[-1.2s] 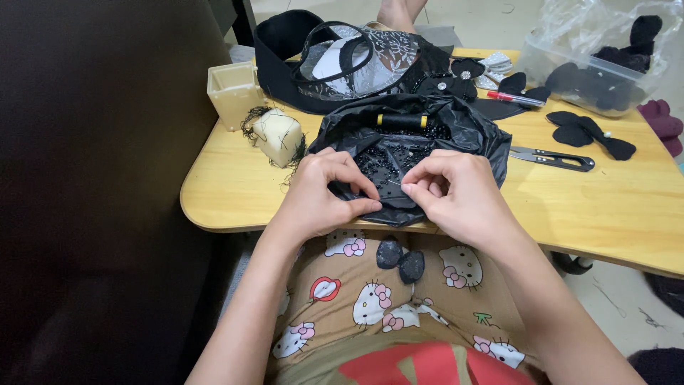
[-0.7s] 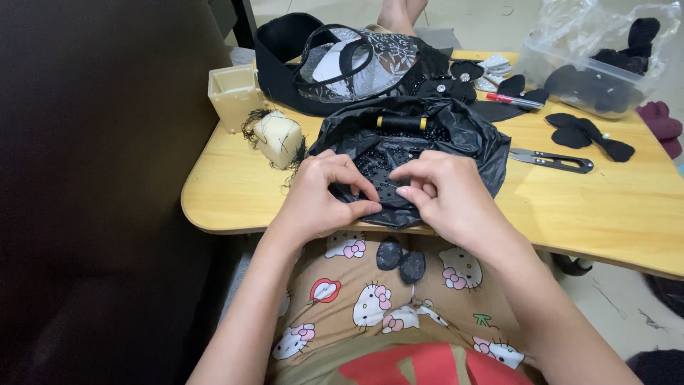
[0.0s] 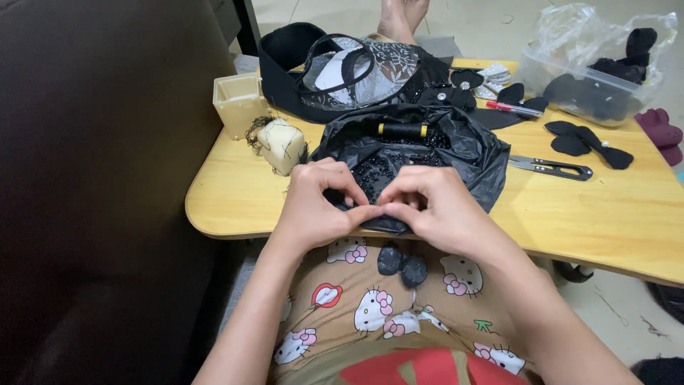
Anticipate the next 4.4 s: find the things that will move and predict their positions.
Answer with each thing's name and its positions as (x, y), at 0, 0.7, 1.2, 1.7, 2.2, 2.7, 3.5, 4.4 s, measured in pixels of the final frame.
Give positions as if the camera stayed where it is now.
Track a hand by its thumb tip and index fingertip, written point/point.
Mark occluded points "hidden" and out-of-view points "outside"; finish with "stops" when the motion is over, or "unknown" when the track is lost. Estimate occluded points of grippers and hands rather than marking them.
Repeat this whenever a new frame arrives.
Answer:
left hand: (377, 210)/(370, 207) (354, 190)/(343, 205) (351, 195)/(344, 206) stops
right hand: (386, 208)/(381, 208) (415, 170)/(410, 168) (403, 176)/(397, 177) (402, 193)/(395, 192) (399, 191)/(392, 192) (403, 192)/(395, 192) (397, 189)/(386, 190) (403, 180)/(397, 178)

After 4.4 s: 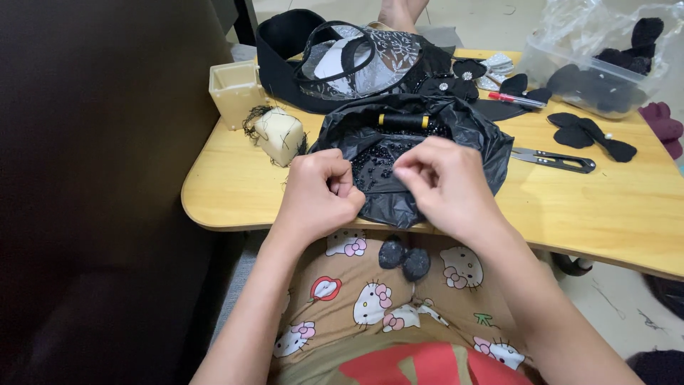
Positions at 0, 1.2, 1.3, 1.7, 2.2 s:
thin sewing needle: (388, 168) (378, 189) (377, 190) (390, 162) (408, 123)
left hand: (350, 191)/(341, 200) (351, 192)/(342, 200) (350, 191)/(342, 201) (359, 169)/(364, 169) (409, 136)/(414, 130)
right hand: (402, 171)/(396, 170) (393, 192)/(384, 191) (392, 191)/(376, 186) (392, 162)/(388, 152) (413, 141)/(411, 142)

